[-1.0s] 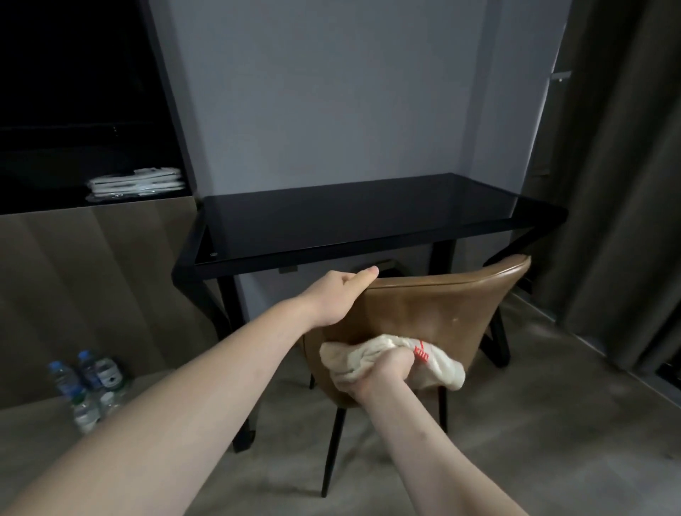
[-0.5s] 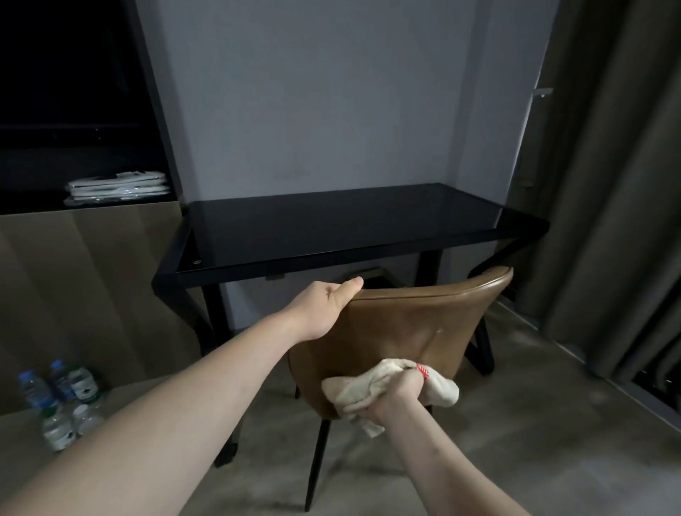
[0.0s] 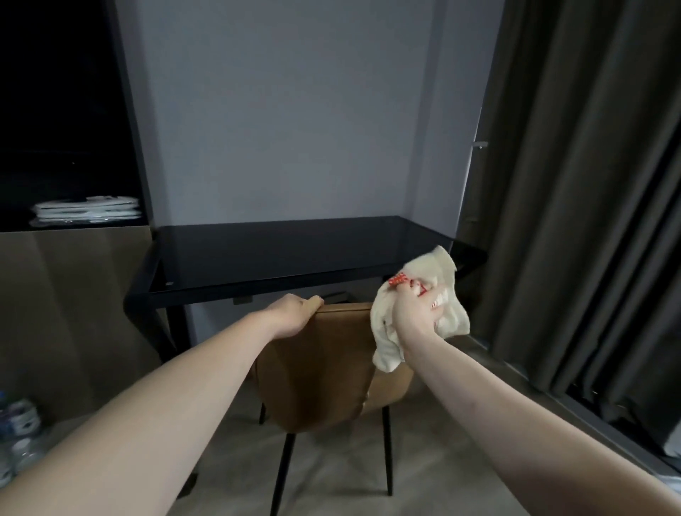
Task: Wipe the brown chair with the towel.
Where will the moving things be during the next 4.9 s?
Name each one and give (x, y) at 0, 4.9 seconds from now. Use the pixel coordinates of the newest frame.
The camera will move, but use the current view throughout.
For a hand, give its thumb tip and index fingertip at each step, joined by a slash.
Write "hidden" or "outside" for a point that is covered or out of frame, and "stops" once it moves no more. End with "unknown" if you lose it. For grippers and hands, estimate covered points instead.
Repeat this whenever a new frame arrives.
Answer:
cream towel with red lettering: (424, 298) (449, 314)
left hand: (322, 292)/(323, 321) (391, 291)/(358, 317)
right hand: (405, 278)/(434, 283) (447, 288)/(434, 298)

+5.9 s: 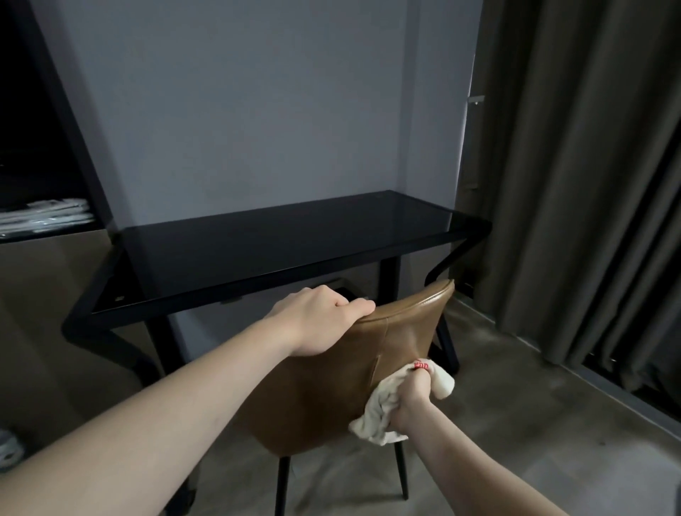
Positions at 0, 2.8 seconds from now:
cream towel with red lettering: (396, 396) (310, 374)
left hand: (374, 295)/(329, 326) (272, 318)/(280, 329)
right hand: (366, 370)/(397, 373) (340, 332)/(326, 341)

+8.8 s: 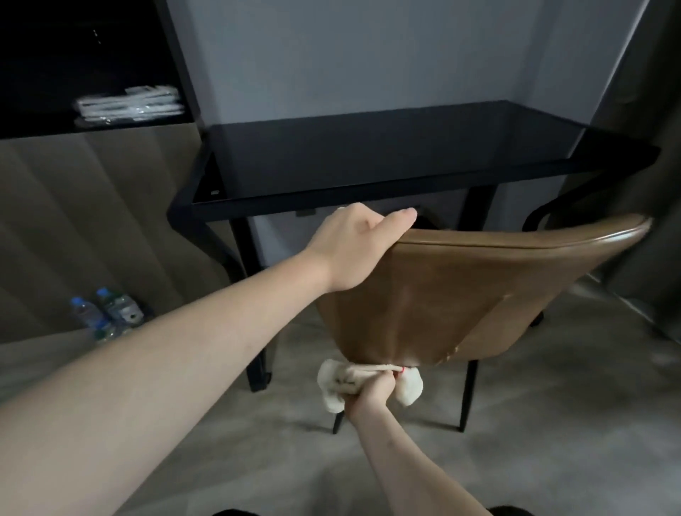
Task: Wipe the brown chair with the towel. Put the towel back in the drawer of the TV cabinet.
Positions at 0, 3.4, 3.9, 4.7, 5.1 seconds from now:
cream towel with red lettering: (367, 381) (648, 260) (600, 216) (575, 181) outside
left hand: (413, 205)/(357, 241) (506, 199)/(515, 245) (375, 217)/(395, 206) (494, 207)/(500, 200) outside
right hand: (375, 371)/(362, 362) (648, 230)/(618, 231) (518, 227)/(515, 246) (615, 261)/(551, 170) outside

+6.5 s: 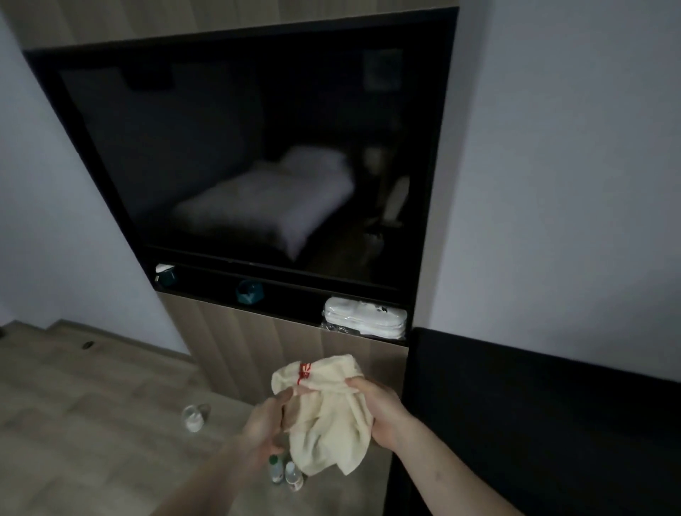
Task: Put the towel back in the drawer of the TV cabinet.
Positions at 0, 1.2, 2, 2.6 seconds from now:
cream towel with red lettering: (323, 413) (287, 311) (288, 308) (289, 305)
left hand: (294, 393)/(302, 403) (279, 304)/(276, 297) (279, 302)/(280, 302) (275, 317)/(284, 297)
right hand: (340, 388)/(341, 388) (298, 313)/(316, 302) (300, 310)/(299, 305) (292, 324)/(298, 301)

